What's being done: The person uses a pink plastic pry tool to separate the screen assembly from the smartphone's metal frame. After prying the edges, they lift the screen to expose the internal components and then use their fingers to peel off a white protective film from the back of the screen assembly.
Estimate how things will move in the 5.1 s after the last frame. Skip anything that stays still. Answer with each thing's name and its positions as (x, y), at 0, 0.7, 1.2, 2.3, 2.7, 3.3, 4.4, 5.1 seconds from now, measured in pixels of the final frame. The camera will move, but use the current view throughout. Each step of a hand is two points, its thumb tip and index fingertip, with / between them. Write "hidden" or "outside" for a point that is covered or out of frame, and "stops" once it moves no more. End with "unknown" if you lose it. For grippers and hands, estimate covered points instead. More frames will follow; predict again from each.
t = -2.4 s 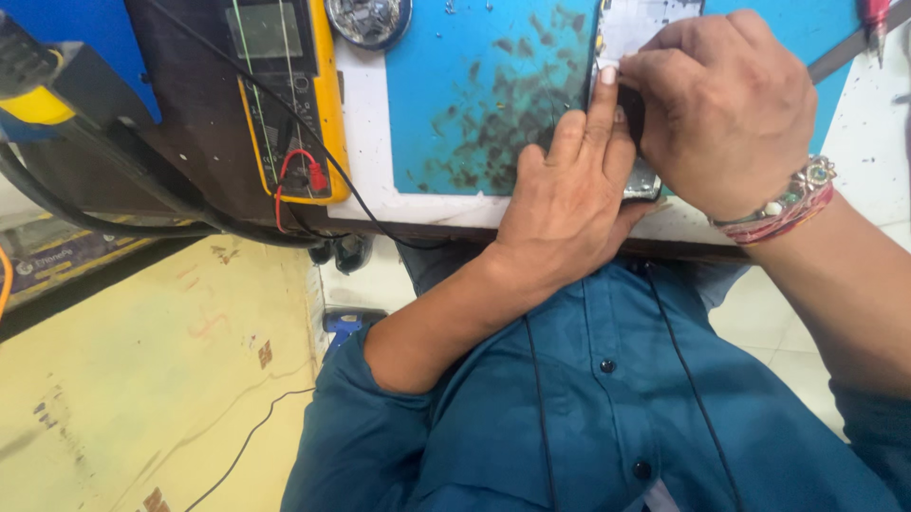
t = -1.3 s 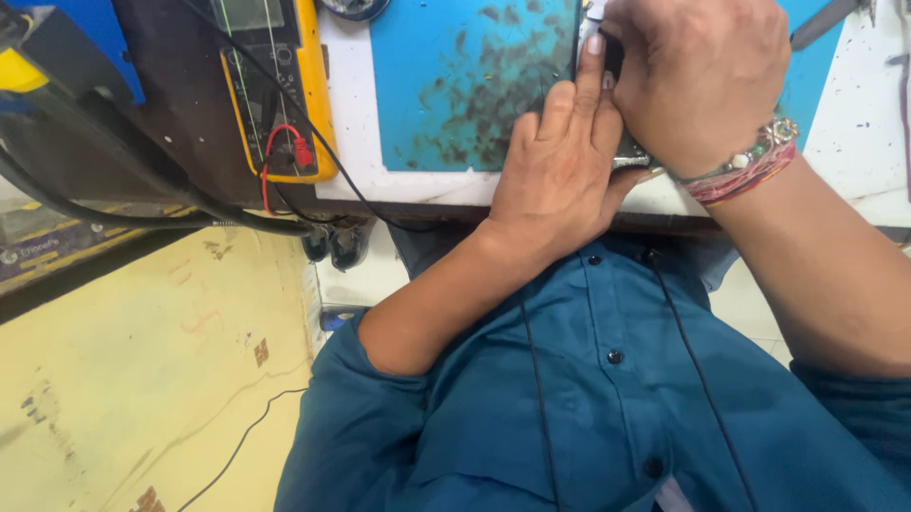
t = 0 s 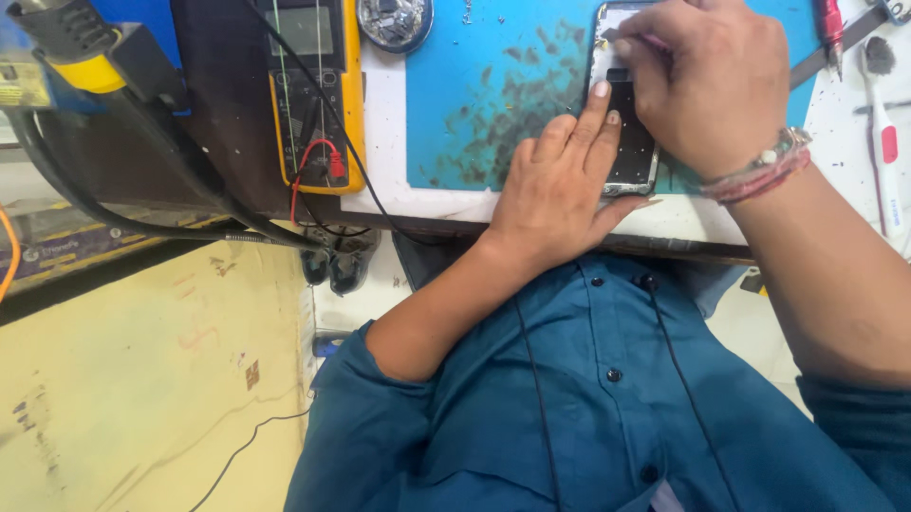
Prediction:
pink pry tool: (669, 43) (668, 49) (673, 45) hidden hidden hidden hidden (704, 48)
right hand: (640, 54)/(634, 44) (644, 48)/(640, 44) (641, 49)/(644, 41) (637, 45)/(639, 42) (645, 55)/(640, 46) (637, 64)/(639, 64) (639, 38)/(637, 41) (634, 60)/(629, 56)

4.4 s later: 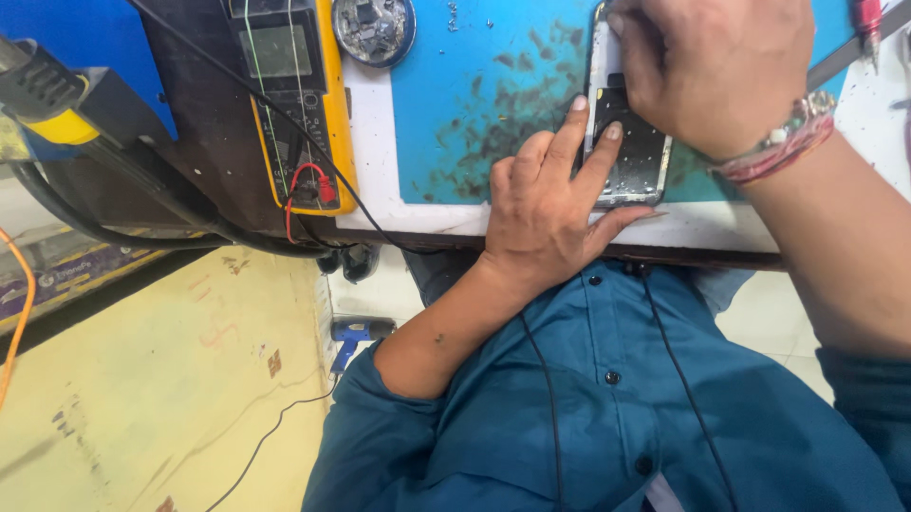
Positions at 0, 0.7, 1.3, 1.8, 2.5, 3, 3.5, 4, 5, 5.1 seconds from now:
pink pry tool: hidden (710, 67) (715, 20) (707, 65) (712, 41) (709, 49) (704, 52) (700, 54) (698, 42) (692, 55)
right hand: (639, 55)/(636, 58) (633, 79)/(628, 76) (628, 38)/(629, 31) (628, 84)/(629, 84) (631, 69)/(618, 60) (643, 66)/(629, 63) (639, 55)/(631, 59) (635, 56)/(626, 59) (622, 39)/(617, 35) (618, 57)/(612, 53)

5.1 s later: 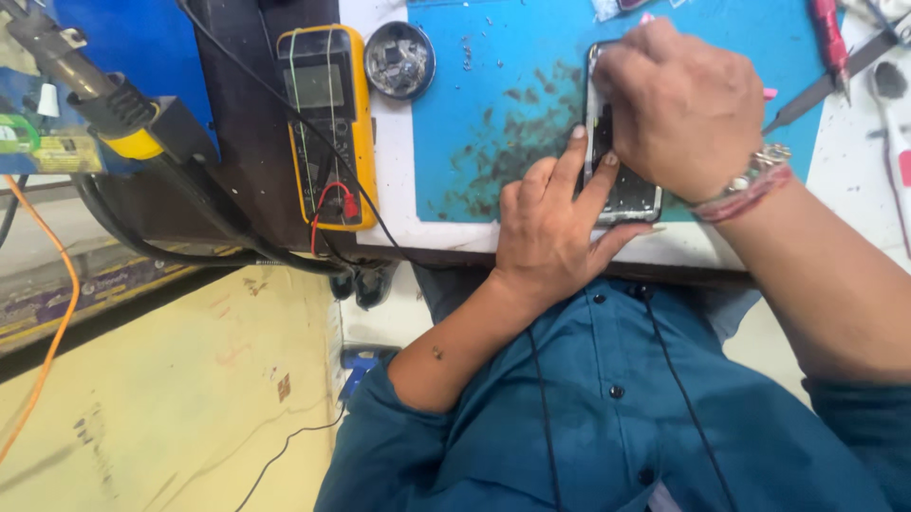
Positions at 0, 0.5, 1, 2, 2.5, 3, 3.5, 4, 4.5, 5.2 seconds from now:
smartphone frame: (625, 131) (625, 129) (632, 127) (626, 133) (623, 124) (625, 161) stops
pink pry tool: (683, 81) (679, 91) (686, 150) (663, 168) (672, 89) (669, 106) (666, 119) (653, 112) (651, 116) hidden
left hand: (648, 224)/(614, 153) (646, 231)/(608, 159) (635, 231)/(571, 121) (539, 137)/(526, 144) (653, 221)/(592, 115) (636, 246)/(601, 157) (632, 262)/(606, 155) (643, 245)/(601, 165) (646, 244)/(601, 170) (640, 250)/(596, 178)
right hand: (617, 83)/(612, 80) (640, 92)/(635, 83) (631, 187)/(598, 158) (650, 178)/(656, 158) (651, 95)/(660, 78) (627, 112)/(628, 98) (622, 116)/(623, 106) (606, 111)/(612, 108) (611, 111)/(614, 113) (609, 115)/(619, 117)

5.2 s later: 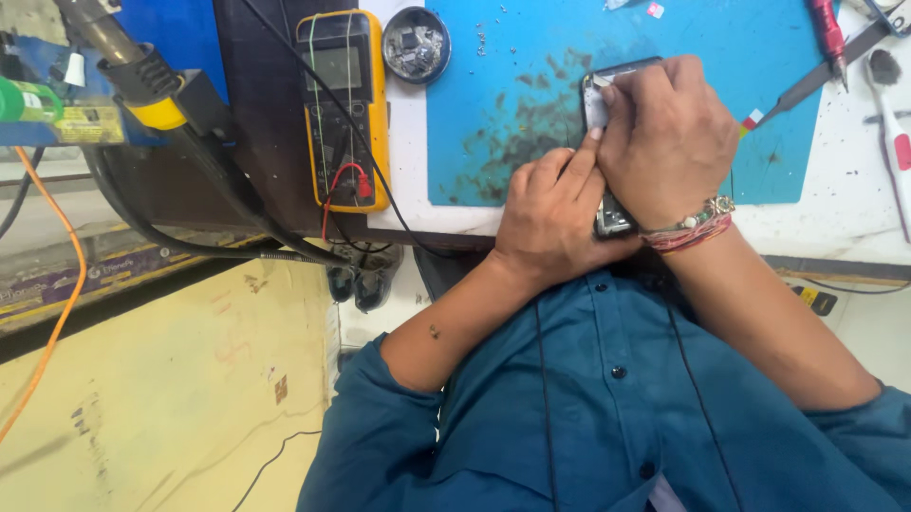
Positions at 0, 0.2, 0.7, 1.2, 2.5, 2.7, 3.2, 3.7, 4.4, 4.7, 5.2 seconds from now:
smartphone frame: (629, 148) (628, 146) (626, 148) (630, 141) (630, 140) (629, 145) (627, 136) (629, 128) (631, 117) stops
pink pry tool: hidden hidden hidden (654, 92) (656, 89) (656, 95) (652, 85) (690, 78) (655, 161) (665, 81) (664, 82)
left hand: (644, 231)/(601, 160) (650, 230)/(603, 151) (651, 228)/(600, 154) (657, 221)/(606, 142) (651, 221)/(605, 135) (653, 223)/(607, 136) (651, 216)/(603, 136) (652, 223)/(605, 129) (586, 151)/(576, 153) (644, 200)/(594, 99) (652, 218)/(596, 97)
right hand: (616, 96)/(625, 98) (613, 102)/(623, 107) (604, 94)/(612, 94) (610, 84)/(620, 86) (605, 79)/(618, 81) (609, 83)/(620, 82) (597, 79)/(608, 76) (685, 88)/(689, 68) (627, 156)/(622, 134) (617, 56)/(614, 51) (617, 59)/(616, 55)

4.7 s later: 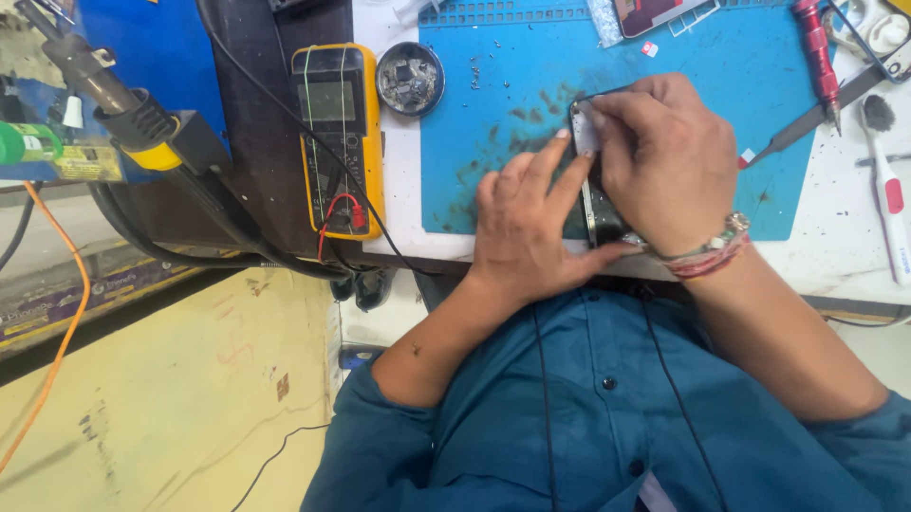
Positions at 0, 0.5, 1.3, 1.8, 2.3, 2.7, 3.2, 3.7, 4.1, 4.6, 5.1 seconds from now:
pink pry tool: (649, 139) (649, 139) (649, 139) (657, 137) (665, 134) (672, 132) (665, 129) (671, 122) (663, 122) (684, 167) (682, 216)
left hand: (631, 247)/(582, 151) (638, 264)/(584, 148) (640, 262)/(583, 150) (641, 261)/(580, 151) (640, 257)/(583, 156) (638, 259)/(583, 146) (642, 256)/(575, 151) (639, 257)/(583, 146) (632, 258)/(582, 151) (635, 266)/(557, 134) (621, 265)/(581, 147)
right hand: (604, 114)/(601, 109) (604, 115)/(603, 110) (600, 119)/(604, 122) (600, 118)/(597, 118) (601, 119)/(599, 114) (601, 128)/(600, 122) (604, 112)/(602, 109) (611, 110)/(603, 111) (604, 114)/(593, 109) (623, 190)/(594, 178) (619, 243)/(601, 233)

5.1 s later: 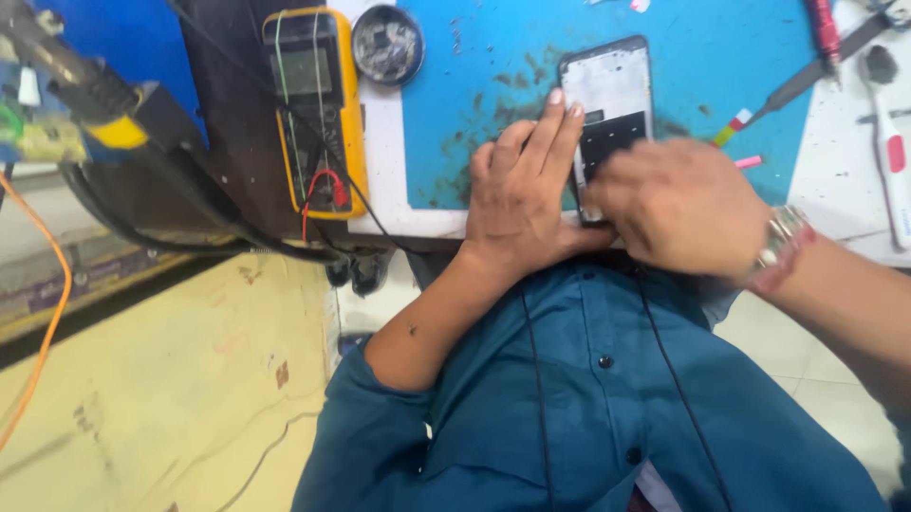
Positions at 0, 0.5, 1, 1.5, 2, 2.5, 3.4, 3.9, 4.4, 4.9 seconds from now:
pink pry tool: (678, 181) (681, 169) (681, 140) (680, 111) (680, 82) (680, 75) (663, 68) (653, 64) stops
right hand: (612, 212)/(593, 202) (635, 195)/(610, 183) (631, 61)/(623, 61) (628, 63)/(622, 56) (639, 65)/(628, 59) (629, 67)/(613, 54) (651, 91)/(635, 88) (642, 61)/(623, 50) (636, 67)/(620, 58) (639, 70)/(623, 62)

